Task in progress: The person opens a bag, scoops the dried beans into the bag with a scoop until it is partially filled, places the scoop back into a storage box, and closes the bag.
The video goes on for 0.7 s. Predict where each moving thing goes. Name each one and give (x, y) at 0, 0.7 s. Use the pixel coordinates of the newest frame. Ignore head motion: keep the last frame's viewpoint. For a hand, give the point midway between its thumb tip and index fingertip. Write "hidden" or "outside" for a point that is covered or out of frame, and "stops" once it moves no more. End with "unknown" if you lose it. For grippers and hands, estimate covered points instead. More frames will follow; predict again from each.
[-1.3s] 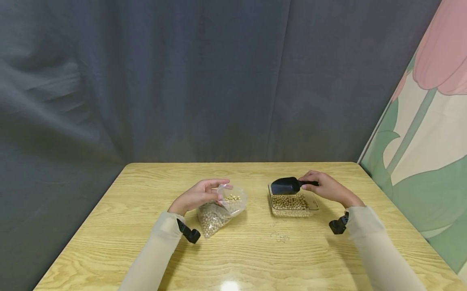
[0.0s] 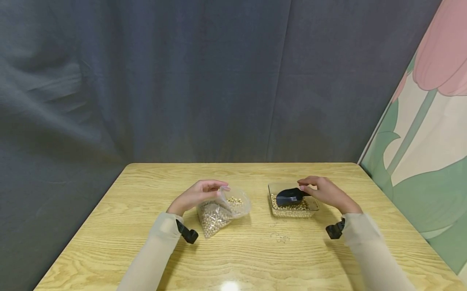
right hand: (304, 185) (265, 185)

